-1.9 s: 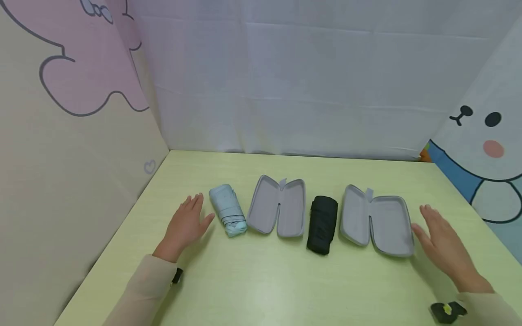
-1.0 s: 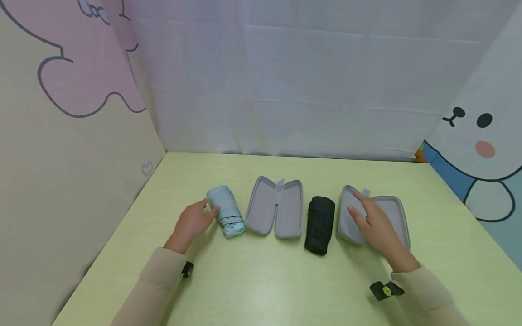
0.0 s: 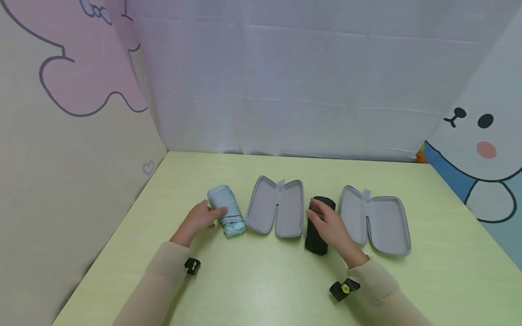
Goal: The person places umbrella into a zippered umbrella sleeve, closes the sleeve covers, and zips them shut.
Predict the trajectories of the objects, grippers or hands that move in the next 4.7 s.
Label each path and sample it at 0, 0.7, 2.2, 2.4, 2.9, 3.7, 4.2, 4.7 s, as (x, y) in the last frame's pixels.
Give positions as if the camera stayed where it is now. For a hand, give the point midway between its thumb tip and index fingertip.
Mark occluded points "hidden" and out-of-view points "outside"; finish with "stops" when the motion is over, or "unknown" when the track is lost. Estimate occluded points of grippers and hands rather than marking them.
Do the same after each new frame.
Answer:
light blue folded umbrella: (228, 210) (227, 211) (224, 209) (222, 206) (218, 202) (218, 196) (221, 194) (226, 193)
left hand: (216, 207) (223, 213) (216, 204) (215, 202) (210, 197) (210, 192) (213, 190) (218, 187)
right hand: (308, 205) (300, 211) stops

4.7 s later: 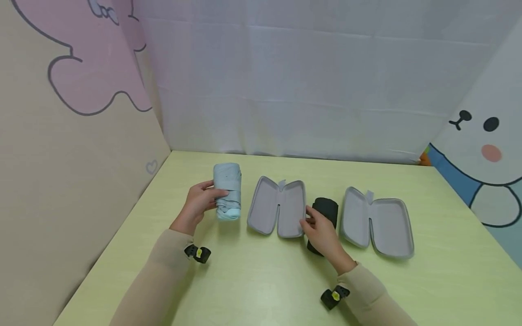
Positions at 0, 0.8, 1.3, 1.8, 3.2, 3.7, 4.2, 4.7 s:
light blue folded umbrella: (228, 192) (238, 191) (241, 191) (246, 190) (259, 193) (263, 196) (264, 197) (264, 201)
left hand: (221, 187) (231, 186) (235, 185) (239, 184) (252, 188) (255, 190) (258, 192) (259, 195)

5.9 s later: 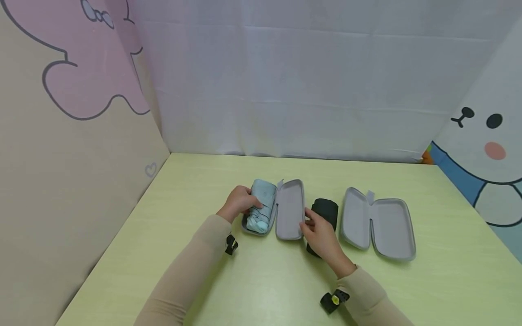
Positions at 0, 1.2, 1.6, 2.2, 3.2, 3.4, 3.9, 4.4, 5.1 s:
left hand: (258, 205) (254, 203) (253, 203) (244, 206) stops

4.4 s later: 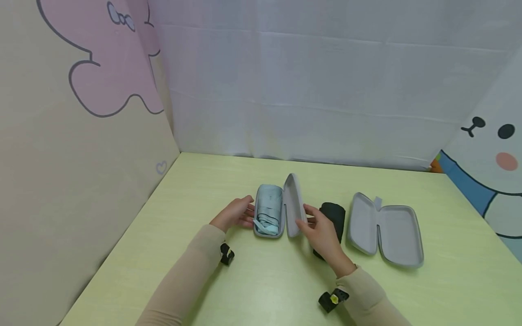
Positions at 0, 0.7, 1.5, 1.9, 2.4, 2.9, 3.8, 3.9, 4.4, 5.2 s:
cream and grey zippered umbrella case: (283, 207) (283, 207) (281, 207) (278, 207) (275, 206) (274, 207) (271, 208) stops
right hand: (298, 213) (294, 212) (289, 211) (282, 211) (276, 212) (271, 214) (261, 218) (260, 220) (258, 222) (258, 229)

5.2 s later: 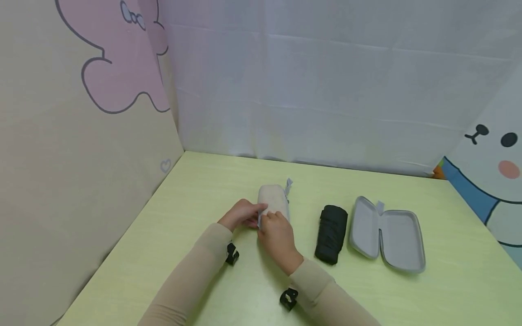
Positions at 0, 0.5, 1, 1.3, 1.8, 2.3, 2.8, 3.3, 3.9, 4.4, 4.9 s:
left hand: (263, 211) (262, 210) (262, 209) (261, 208) (265, 205) (270, 201) (274, 203) stops
right hand: (261, 228) (286, 207) (284, 214) (284, 213) (286, 210) (289, 206) (299, 195) (298, 196) (300, 197) stops

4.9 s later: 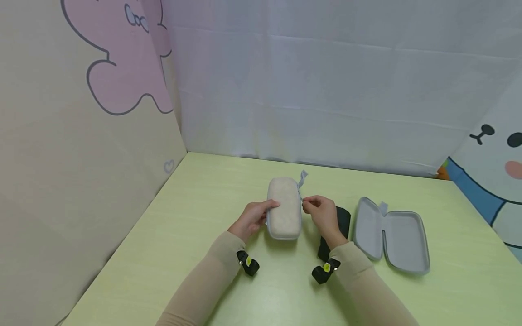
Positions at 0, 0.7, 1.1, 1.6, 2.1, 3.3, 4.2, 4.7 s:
cream and grey zippered umbrella case: (284, 208) (283, 207) (283, 208) (282, 207) (280, 202) (278, 200) (276, 200) (274, 198)
left hand: (277, 204) (276, 204) (276, 204) (275, 203) (271, 200) (268, 198) (266, 199) (263, 196)
right hand: (302, 202) (301, 204) (301, 205) (300, 206) (299, 208) (297, 210) stops

